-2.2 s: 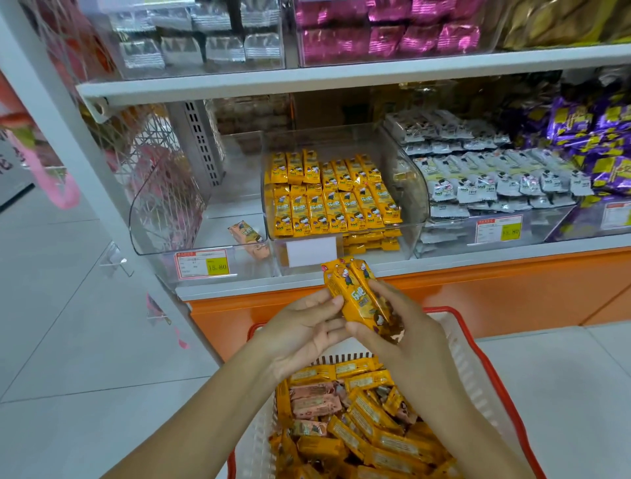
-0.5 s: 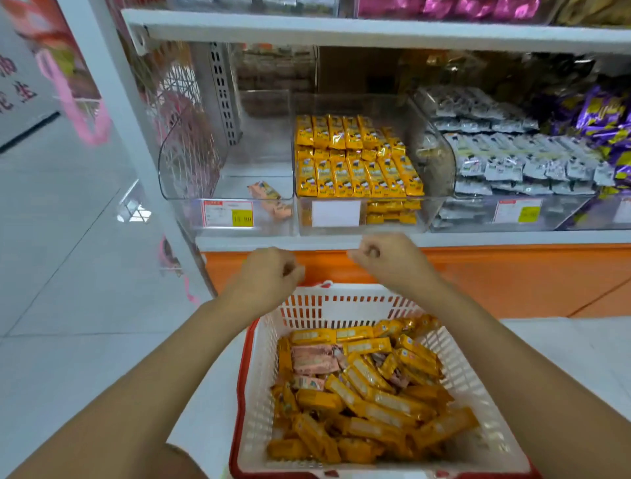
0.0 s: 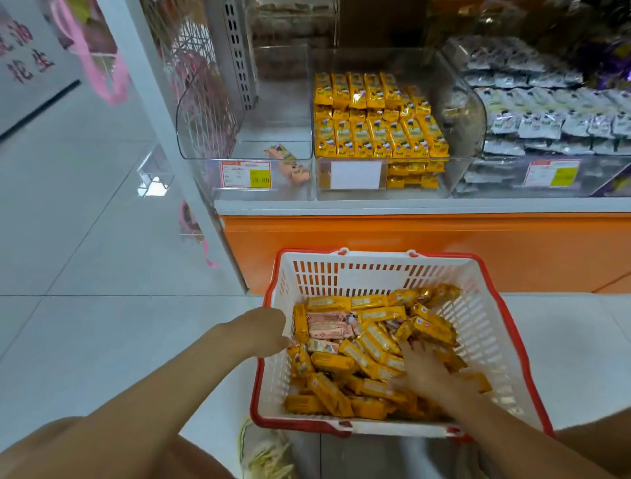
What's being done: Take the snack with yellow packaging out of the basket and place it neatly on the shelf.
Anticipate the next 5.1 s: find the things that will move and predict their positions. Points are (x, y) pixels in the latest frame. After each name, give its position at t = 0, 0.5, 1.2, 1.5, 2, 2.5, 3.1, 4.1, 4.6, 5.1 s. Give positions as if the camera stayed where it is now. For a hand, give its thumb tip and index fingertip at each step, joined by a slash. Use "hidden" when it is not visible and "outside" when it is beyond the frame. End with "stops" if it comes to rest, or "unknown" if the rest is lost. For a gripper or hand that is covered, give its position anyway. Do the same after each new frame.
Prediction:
pair of yellow snack packets: hidden hidden (377, 302) (381, 286) (381, 170) (398, 110) (406, 74) (415, 86) stops
left hand: (291, 336)/(277, 327) (294, 324)/(279, 326) (357, 281)/(364, 264) (366, 263)/(371, 265) (365, 144)/(362, 160) (314, 116)/(289, 87) (326, 129)/(315, 104) (347, 227)/(340, 238) (293, 328)/(279, 323) (298, 319)/(279, 317)
right hand: (386, 381)/(401, 336) (404, 373)/(412, 337) (376, 293)/(340, 293) (383, 278)/(347, 282) (402, 201)/(414, 151) (392, 131)/(415, 92) (402, 78)/(419, 83) (394, 236)/(419, 250) (400, 361)/(380, 328) (386, 357)/(381, 316)

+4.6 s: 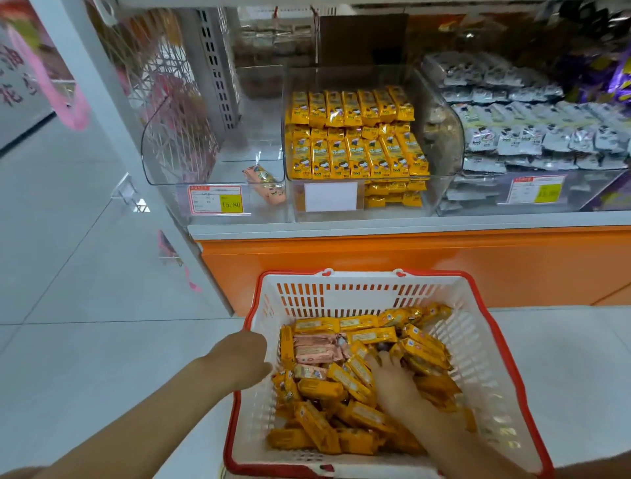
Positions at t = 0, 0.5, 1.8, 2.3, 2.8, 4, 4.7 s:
pair of yellow snack packets: hidden hidden (342, 233) (333, 162) (319, 131) (310, 139) (310, 139)
left hand: (272, 359)/(258, 353) (277, 349)/(258, 346) (325, 223)/(333, 225) (313, 146)/(323, 152) (282, 161)/(283, 140) (259, 336)/(247, 319) (261, 340)/(244, 341)
right hand: (390, 388)/(369, 352) (377, 383)/(370, 339) (356, 259)/(367, 234) (342, 194)/(344, 131) (318, 134)/(322, 108) (332, 353)/(350, 332) (318, 401)/(340, 359)

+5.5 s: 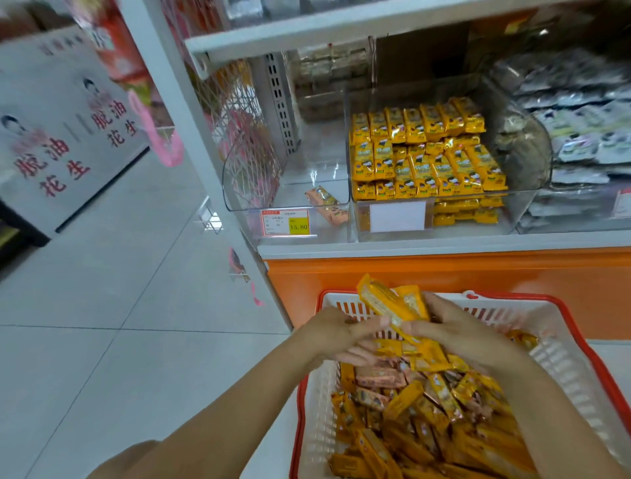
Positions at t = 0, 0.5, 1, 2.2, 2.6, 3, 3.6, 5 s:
pair of yellow snack packets: (399, 314) (422, 318) (440, 294) (410, 153) (412, 158) (416, 165) stops
left hand: (392, 316)/(375, 334) (403, 293)/(408, 303) (433, 286)/(445, 287) (358, 187)/(351, 166) (366, 197)/(368, 176) (344, 292)/(344, 311) (318, 368)/(302, 375) (396, 350)/(398, 334)
right hand: (393, 327)/(389, 297) (420, 312)/(412, 268) (459, 286)/(457, 247) (404, 150)/(415, 136) (405, 155)/(404, 153) (389, 300)/(411, 319) (337, 419)/(338, 361) (435, 342)/(417, 315)

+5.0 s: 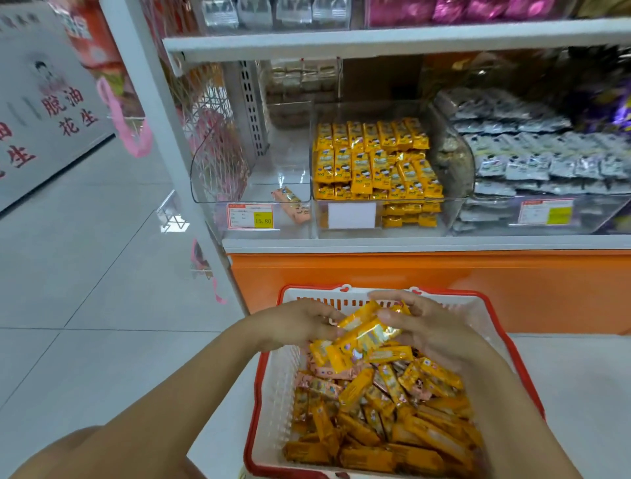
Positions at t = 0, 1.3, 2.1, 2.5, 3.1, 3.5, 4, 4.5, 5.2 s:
pair of yellow snack packets: (359, 336) (397, 317) (390, 332) (378, 242) (406, 162) (403, 160) (406, 166) stops
yellow snack packet: hidden hidden hidden hidden hidden hidden (362, 372) (353, 385) (362, 362)
left hand: (346, 331)/(349, 320) (364, 308)/(371, 310) (392, 313)/(381, 313) (380, 227)/(378, 234) (357, 192)/(362, 193) (361, 190)/(365, 189) (365, 271)/(346, 287) (279, 346)/(276, 325) (301, 345)/(302, 319)
right hand: (377, 320)/(365, 299) (419, 283)/(416, 273) (378, 290)/(402, 286) (369, 274)/(395, 218) (401, 161)/(413, 149) (397, 164)/(400, 153) (381, 294)/(400, 308) (381, 402)/(357, 363) (370, 387)/(368, 368)

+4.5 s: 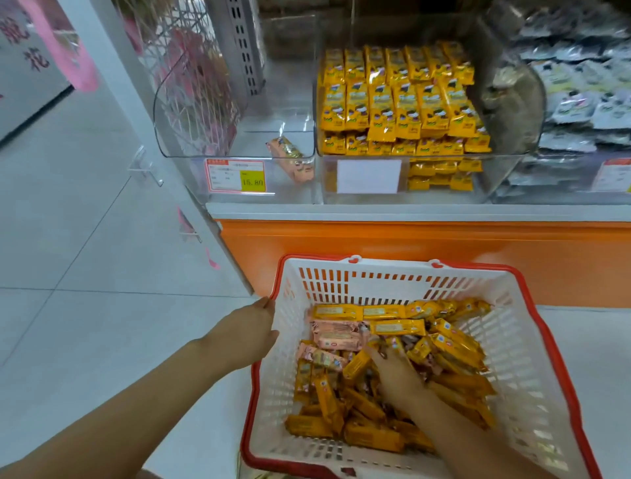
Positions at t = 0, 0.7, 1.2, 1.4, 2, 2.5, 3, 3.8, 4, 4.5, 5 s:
yellow snack packet: hidden (377, 371) (390, 347) (404, 323) (435, 280) (517, 228) (469, 215) (500, 59) (473, 69) (486, 101) (486, 101)
yellow snack packet: (359, 362) (370, 342) (408, 312) (417, 287) (416, 207) (464, 253) (448, 235) (484, 54) (458, 70) (475, 26) (335, 42)
left hand: (277, 326)/(275, 300) (303, 328)/(304, 296) (397, 323)/(409, 287) (426, 299)/(416, 261) (427, 216)/(424, 207) (457, 247)/(470, 250) (435, 232)/(458, 224) (337, 126)/(327, 87) (339, 135)/(342, 97) (334, 130)/(342, 94) (332, 128)/(336, 83)
right hand: (388, 377)/(363, 336) (378, 367)/(375, 345) (404, 350)/(386, 300) (411, 319)/(405, 279) (446, 273)/(478, 220) (525, 242)/(547, 226) (479, 255)/(482, 247) (478, 80)/(516, 42) (466, 89)/(494, 65) (484, 36)/(500, 42) (330, 26)/(345, 46)

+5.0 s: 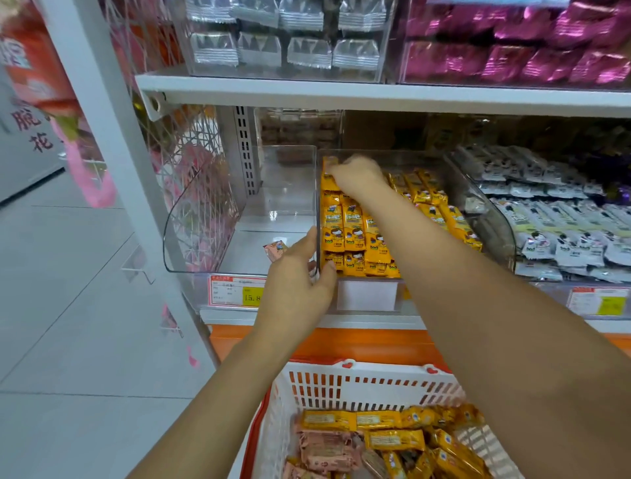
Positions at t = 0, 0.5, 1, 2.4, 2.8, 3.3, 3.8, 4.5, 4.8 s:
pair of yellow snack packets: hidden hidden hidden outside (385, 418) (447, 379) (465, 366) (404, 222) (375, 175)
left hand: (333, 255)/(337, 218) (298, 289)/(310, 298) outside (273, 467)/(253, 477) (387, 458)/(379, 459) (440, 399)/(428, 385) (446, 346)/(453, 367) (363, 231)/(365, 218) (307, 245)/(308, 224)
right hand: (327, 162)/(338, 173) (331, 231)/(354, 259) outside outside (398, 406)/(361, 391) (489, 379)/(460, 369) (500, 365)/(476, 370) (386, 257)/(423, 204) (370, 180)/(407, 162)

